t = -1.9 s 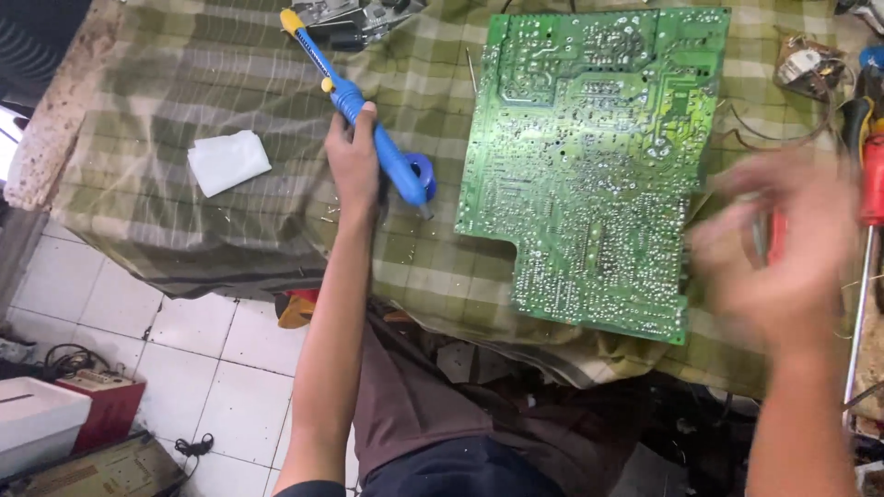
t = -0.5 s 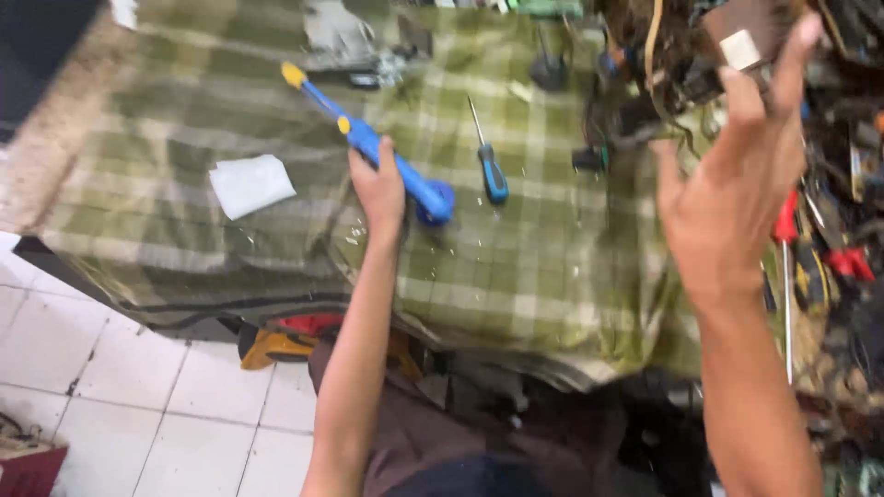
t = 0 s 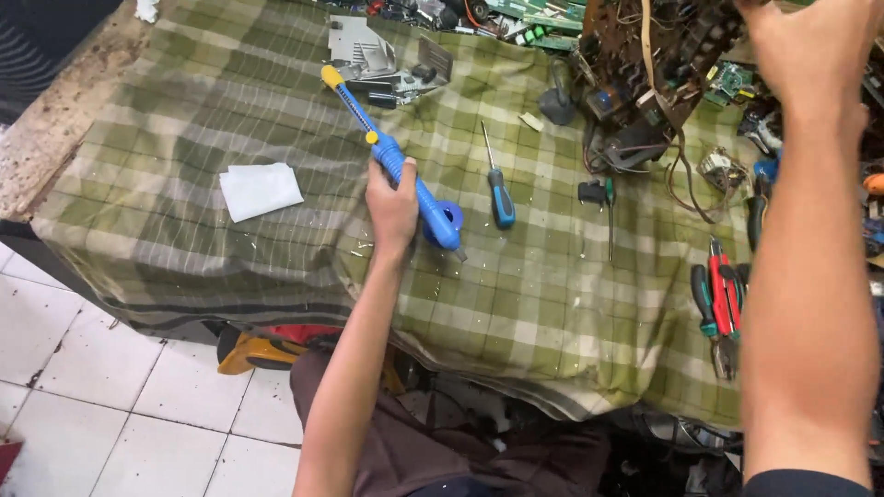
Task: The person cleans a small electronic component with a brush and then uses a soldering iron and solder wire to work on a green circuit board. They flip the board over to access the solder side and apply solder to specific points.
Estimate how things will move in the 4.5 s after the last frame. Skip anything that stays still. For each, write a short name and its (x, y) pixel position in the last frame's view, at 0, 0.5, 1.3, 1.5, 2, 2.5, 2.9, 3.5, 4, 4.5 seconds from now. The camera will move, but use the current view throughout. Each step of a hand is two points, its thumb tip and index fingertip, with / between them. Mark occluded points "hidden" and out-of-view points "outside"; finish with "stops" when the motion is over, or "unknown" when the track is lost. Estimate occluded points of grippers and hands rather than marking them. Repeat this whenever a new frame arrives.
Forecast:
large green and brown circuit board: hidden hidden (776, 168) (775, 191) (746, 203) (622, 256) (608, 255) stops
blue desoldering pump: (392, 160) (393, 161) (400, 163) (405, 164) (416, 171) (415, 168) (420, 171) (426, 169) stops
left hand: (414, 163)/(400, 156) (410, 163)/(405, 166) (416, 164)/(409, 163) (420, 164)/(415, 164) (427, 168)/(424, 179) (435, 169)/(425, 174) (429, 165)/(424, 177) (433, 166)/(430, 179) stops

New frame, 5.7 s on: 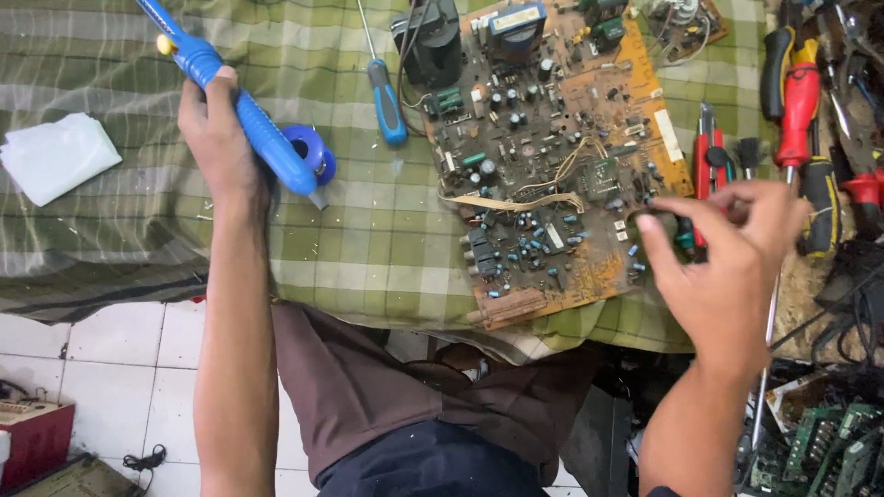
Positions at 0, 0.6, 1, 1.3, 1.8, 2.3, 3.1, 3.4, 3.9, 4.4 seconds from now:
blue desoldering pump: (214, 76) (214, 77) (214, 80) (211, 79) (214, 81) (211, 79) (257, 72) stops
small blue capacitor: hidden hidden (640, 202) (647, 199) (638, 204) (652, 242) (544, 343) (518, 362) (435, 370) (429, 362)
small black brush: (750, 168) (750, 168) (750, 168) (750, 168) (750, 168) (750, 168) (750, 168) (750, 168) (756, 203) (536, 352)
left hand: (226, 74)/(228, 101) (228, 76)/(235, 98) (229, 75)/(236, 97) (226, 76)/(232, 97) (225, 77)/(228, 101) (222, 73)/(227, 96) (497, 361)/(483, 307) (513, 383)/(513, 352) (422, 384)/(428, 364) (413, 381)/(440, 342)
right hand: (635, 221)/(659, 199) (611, 205)/(626, 200) (633, 204)/(643, 191) (652, 200)/(649, 193) (640, 199)/(640, 191) (649, 251)/(669, 233) (537, 355)/(562, 335) (539, 369)/(551, 347) (755, 227)/(780, 219) (570, 383)/(568, 359)

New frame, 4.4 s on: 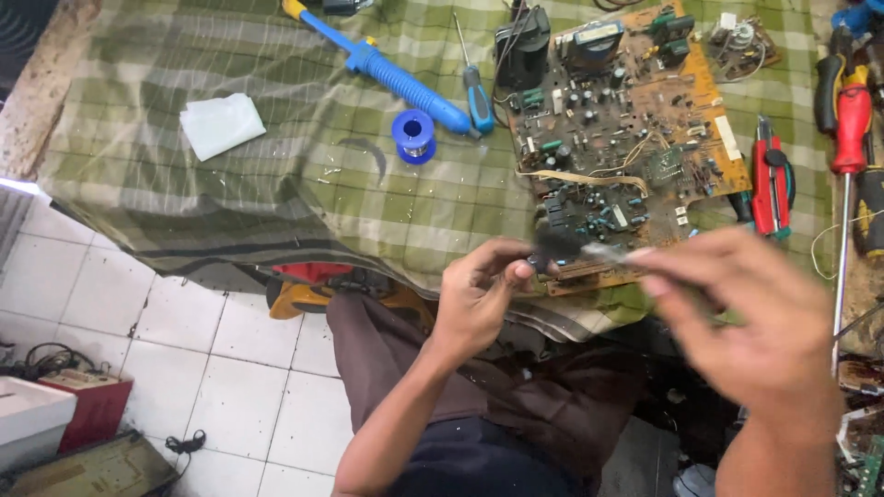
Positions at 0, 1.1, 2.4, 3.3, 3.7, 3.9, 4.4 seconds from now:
small blue capacitor: (533, 262) (498, 259) (526, 250) (482, 257) (472, 266) (470, 266) (479, 266)
small black brush: (624, 258) (597, 281) (628, 282) (582, 252) (604, 257) stops
left hand: (525, 268)/(539, 254) (489, 263)/(506, 248) (517, 253)/(518, 242) (465, 254)/(468, 241) (441, 259)/(459, 250) (459, 259)/(462, 257) (481, 267)/(481, 257)
right hand: (656, 278)/(655, 254) (618, 295)/(612, 280) (648, 284)/(655, 273) (590, 272)/(593, 260) (621, 275)/(631, 266) (607, 267)/(613, 261) (619, 288)/(618, 261)

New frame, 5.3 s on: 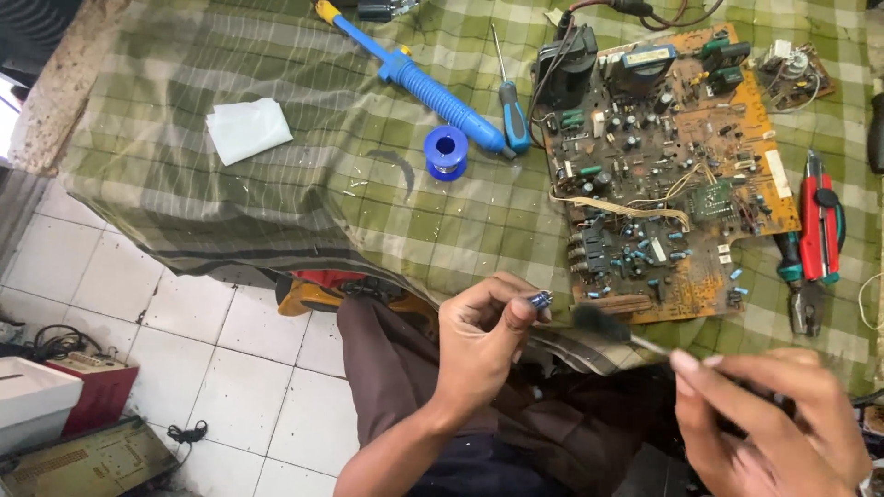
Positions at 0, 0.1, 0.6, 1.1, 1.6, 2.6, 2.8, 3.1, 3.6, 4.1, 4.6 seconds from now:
small blue capacitor: (540, 300) (547, 306) (536, 319) (527, 323) (535, 334) (549, 322) (546, 312) (541, 310) (534, 308) (543, 306) (550, 315)
small black brush: (658, 349) (635, 325) (632, 359) (665, 356) (635, 342) (657, 311) (622, 346) (621, 347) (659, 333) (653, 299) (646, 346)
left hand: (527, 300)/(537, 317) (533, 310)/(537, 324) (520, 317)/(536, 321) (520, 306)/(527, 315) (540, 328)/(528, 316) (538, 330)/(529, 308) (537, 321)/(519, 298) (537, 310)/(517, 291) (530, 304)/(517, 284) (544, 307)/(525, 282) (540, 312)/(542, 306)
right hand: (680, 371)/(687, 356) (661, 350)/(663, 336) (678, 376)/(679, 363) (672, 372)/(673, 356) (663, 357)/(659, 347) (672, 352)/(685, 339) (660, 363)/(655, 350) (662, 367)/(659, 345) (666, 354)/(677, 336) (666, 326)/(677, 315) (662, 357)/(673, 344)

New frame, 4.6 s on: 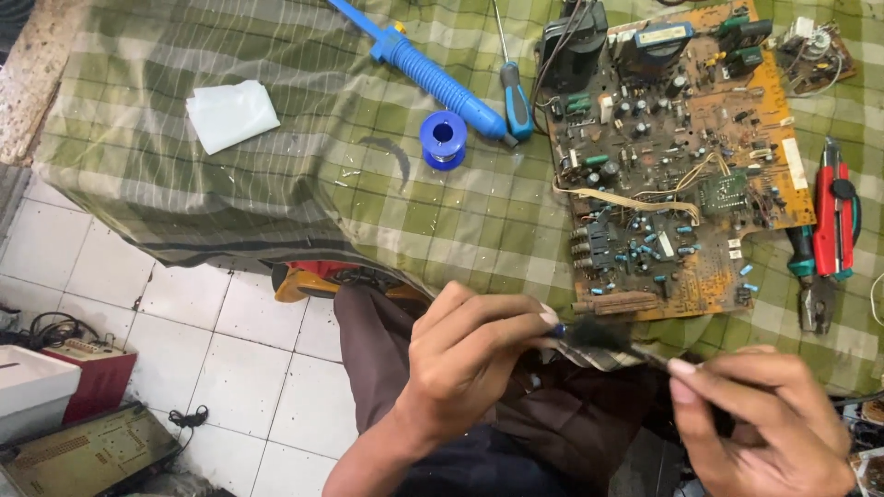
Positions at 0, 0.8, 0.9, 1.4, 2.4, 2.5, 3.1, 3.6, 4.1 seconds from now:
small blue capacitor: (555, 330) (566, 345) (568, 344) (566, 346) (563, 350) (566, 351) (563, 343) (550, 324) (539, 323)
small black brush: (655, 359) (659, 366) (681, 370) (652, 372) (667, 370) (693, 370) (643, 366) (664, 373) (631, 363)
left hand: (543, 326)/(546, 321) (568, 349)/(554, 337) (567, 348)/(555, 337) (569, 350)/(553, 343) (564, 350)/(554, 345) (561, 348)/(552, 344) (566, 344)/(551, 337) (544, 329)/(545, 316) (523, 319)/(541, 315)
right hand: (672, 371)/(683, 358) (679, 384)/(690, 365) (698, 389)/(705, 368) (677, 390)/(682, 370) (692, 384)/(703, 370) (708, 386)/(721, 369) (662, 382)/(674, 364) (670, 385)/(677, 366) (634, 373)/(645, 355)

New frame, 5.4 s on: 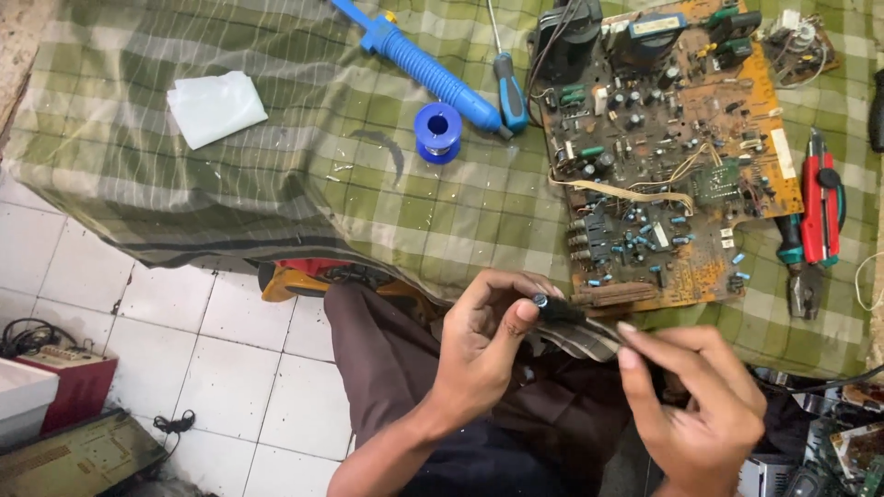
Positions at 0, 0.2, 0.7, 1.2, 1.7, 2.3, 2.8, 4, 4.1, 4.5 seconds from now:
small blue capacitor: (540, 301) (537, 300) (554, 305) (559, 309) (564, 317) (559, 323) (574, 331) stops
small black brush: (613, 335) (659, 341) (625, 339) (624, 345) (663, 346) (752, 331) (714, 358) (721, 356) (715, 382) (727, 373)
left hand: (529, 306)/(538, 295) (527, 306)/(536, 296) (544, 305)/(550, 300) (550, 311)/(554, 302) (554, 318)/(560, 309) (559, 327)/(568, 310) (575, 333)/(572, 326) (569, 330)/(570, 318) stops
right hand: (634, 350)/(643, 333) (661, 348)/(673, 333) (642, 348)/(648, 334) (633, 352)/(637, 336) (672, 355)/(681, 343) (753, 398)/(772, 349) (733, 396)/(771, 372) (737, 380)/(769, 368) (745, 397)/(777, 382) (745, 405)/(771, 376)

